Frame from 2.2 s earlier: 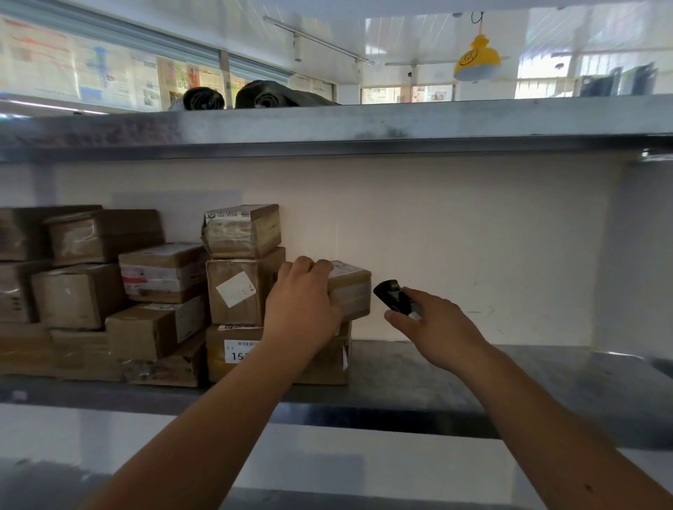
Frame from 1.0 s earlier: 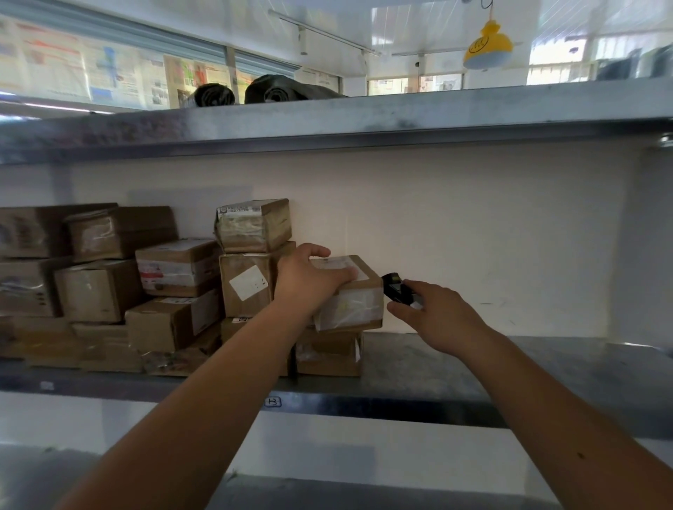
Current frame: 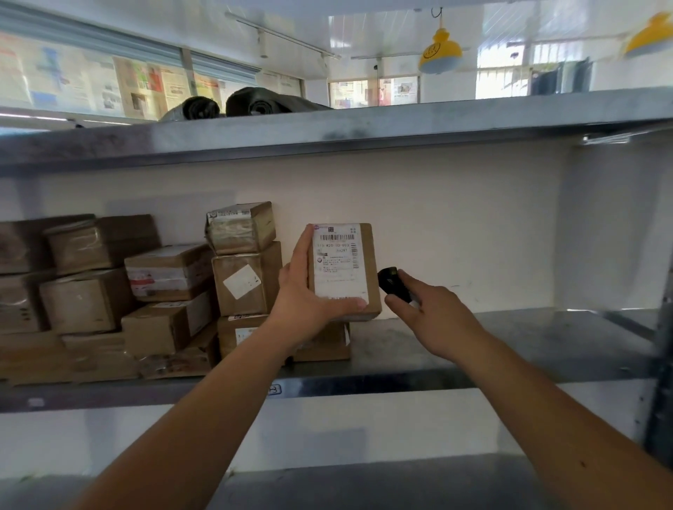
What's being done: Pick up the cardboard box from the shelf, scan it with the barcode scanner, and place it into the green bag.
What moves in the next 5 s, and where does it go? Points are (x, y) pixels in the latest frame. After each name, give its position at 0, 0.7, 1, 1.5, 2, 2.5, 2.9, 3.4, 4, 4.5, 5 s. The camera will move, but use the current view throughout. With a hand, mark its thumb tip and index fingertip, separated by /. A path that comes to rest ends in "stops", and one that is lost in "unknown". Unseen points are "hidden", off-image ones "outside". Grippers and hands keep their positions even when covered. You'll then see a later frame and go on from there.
black handheld barcode scanner: (395, 285) (352, 382) (291, 484) outside outside outside outside outside outside outside hidden
cardboard box with white shipping label: (343, 270) (224, 380) (112, 461) outside outside outside outside outside outside outside outside
left hand: (373, 303)/(316, 225) (293, 405)/(224, 303) (225, 465)/(146, 362) outside/(59, 434) outside/(71, 463) outside outside outside outside outside outside
right hand: (388, 293)/(397, 267) (343, 397)/(351, 356) outside/(303, 435) outside outside outside outside outside outside outside unknown

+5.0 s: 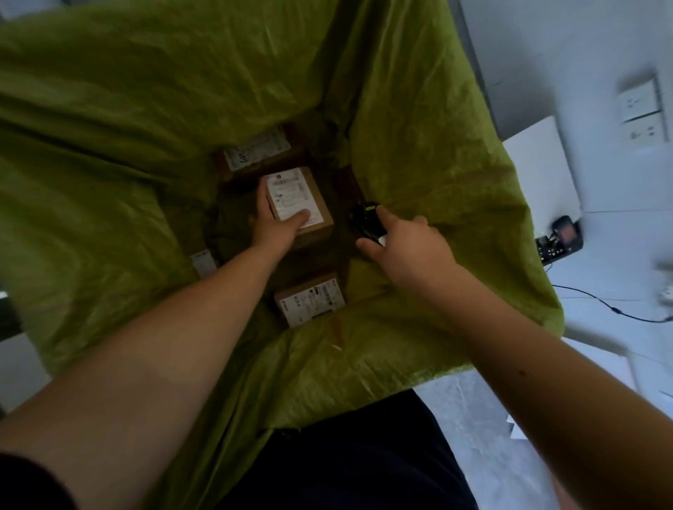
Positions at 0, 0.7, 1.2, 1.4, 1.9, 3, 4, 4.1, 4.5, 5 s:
black handheld barcode scanner: (368, 222) (382, 216) (383, 211) (384, 211) (383, 212) (365, 221) outside outside hidden hidden
cardboard box with white shipping label: (298, 202) (324, 196) (323, 202) (321, 204) (324, 201) (345, 224) hidden hidden hidden hidden
left hand: (307, 215)/(265, 177) (311, 200)/(293, 194) (315, 202)/(302, 205) (311, 208)/(300, 211) (312, 203)/(307, 201) (304, 259)/(265, 217) outside outside unknown
right hand: (359, 237)/(383, 203) (372, 231)/(392, 199) (373, 225)/(394, 193) (373, 225)/(394, 194) (372, 225)/(393, 194) (361, 243)/(371, 189) outside outside unknown

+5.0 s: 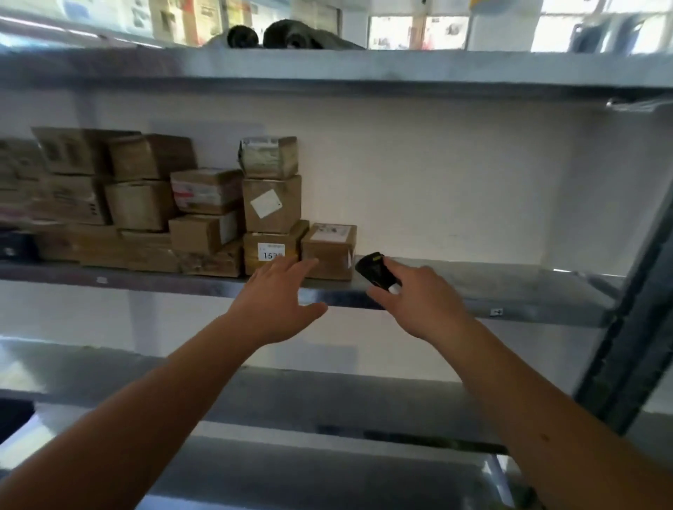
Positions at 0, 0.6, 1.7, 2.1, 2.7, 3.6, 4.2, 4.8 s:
black handheld barcode scanner: (376, 271) (365, 236) (404, 237) (424, 258) (436, 319) (496, 380) outside outside
cardboard box with black-smudged label: (329, 250) (333, 250) (359, 254) (370, 244) (377, 251) (431, 293) (588, 485) outside
left hand: (327, 302)/(315, 254) (340, 248)/(328, 241) (370, 239)/(339, 220) (384, 266)/(342, 211) (384, 286)/(363, 219) (438, 343)/(402, 252) outside/(572, 418) outside
right hand: (369, 283)/(383, 257) (358, 246)/(364, 232) (395, 244)/(405, 234) (418, 262)/(418, 244) (432, 325)/(436, 298) (485, 394)/(494, 350) outside outside

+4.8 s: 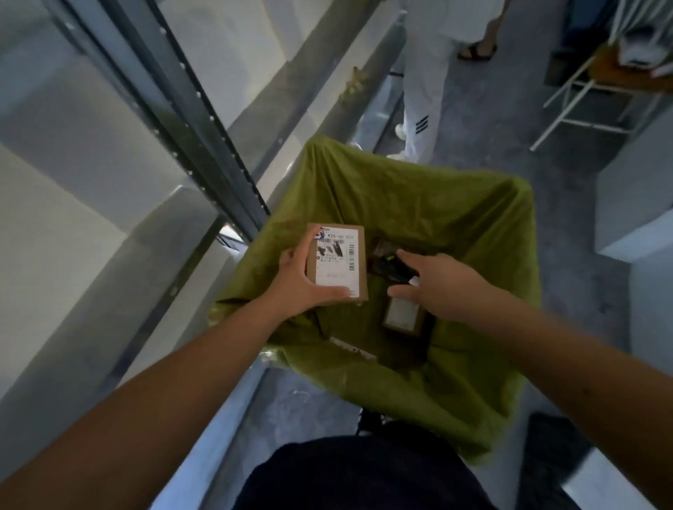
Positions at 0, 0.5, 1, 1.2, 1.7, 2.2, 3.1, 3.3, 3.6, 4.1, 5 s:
black handheld barcode scanner: (392, 269) (406, 282) (406, 290) (406, 295) (412, 296) (411, 299) (417, 301) (416, 302) (415, 304) (423, 307) (424, 309)
cardboard box with black-smudged label: (336, 263) (359, 286) (376, 291) (366, 310) (379, 311) (376, 310) (374, 297) (373, 288) (377, 295) (376, 286) (365, 290)
left hand: (349, 294)/(315, 224) (364, 301)/(351, 251) (377, 297)/(370, 262) (369, 302)/(366, 274) (372, 298)/(374, 274) (367, 283)/(370, 274) (386, 317)/(378, 273) (383, 305)/(374, 267) (379, 303)/(375, 271) (388, 307)/(397, 275) (392, 325)/(417, 282)
right hand: (387, 284)/(401, 245) (404, 292)/(417, 269) (400, 297)/(420, 286) (399, 300)/(420, 292) (405, 299)/(425, 292) (404, 302)/(424, 295) (407, 303)/(431, 299) (406, 304)/(430, 299) (406, 307)/(431, 301) (413, 310)/(439, 304) (415, 312)/(441, 306)

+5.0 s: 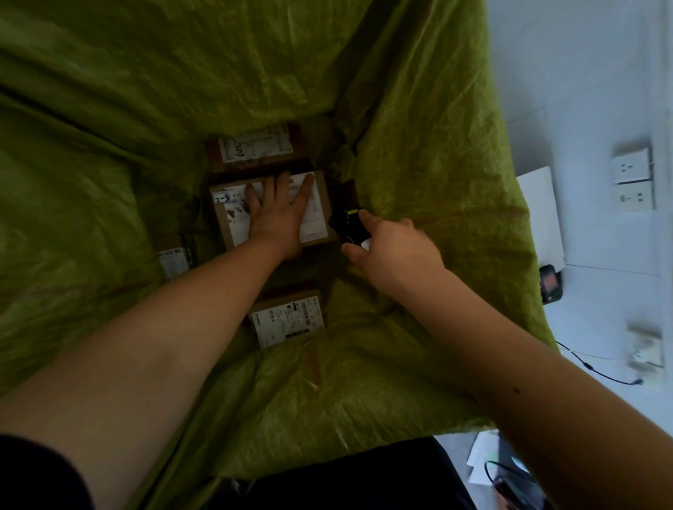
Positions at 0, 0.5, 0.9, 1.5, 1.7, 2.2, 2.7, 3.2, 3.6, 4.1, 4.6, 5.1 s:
black handheld barcode scanner: (350, 227) (348, 229) (346, 232) (279, 265) (145, 360) hidden hidden hidden hidden hidden hidden hidden
cardboard box with black-smudged label: (240, 215) (231, 212) (233, 214) (247, 235) stops
left hand: (307, 245)/(304, 173) (296, 239)/(299, 169) (285, 266)/(263, 182) (230, 314)/(84, 239) (88, 466)/outside unknown
right hand: (344, 243)/(364, 206) (343, 244)/(363, 207) (343, 249)/(361, 206) (290, 294)/(276, 208) (174, 407)/(107, 284) unknown

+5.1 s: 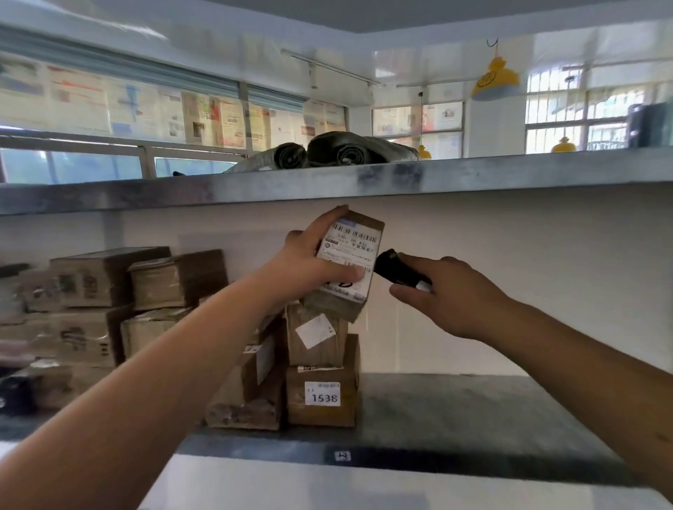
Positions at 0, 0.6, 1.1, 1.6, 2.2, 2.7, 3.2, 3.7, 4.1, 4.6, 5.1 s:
black handheld barcode scanner: (399, 270) (446, 438) outside outside outside outside outside hidden hidden hidden hidden
taped cardboard box with handwritten label: (346, 261) (361, 409) outside outside outside outside outside outside outside outside outside
left hand: (365, 275)/(349, 209) (383, 473)/(349, 352) outside/(299, 478) outside/(266, 483) outside/(262, 500) outside outside outside outside outside outside
right hand: (394, 284)/(396, 250) (441, 458)/(443, 398) outside outside outside outside outside unknown

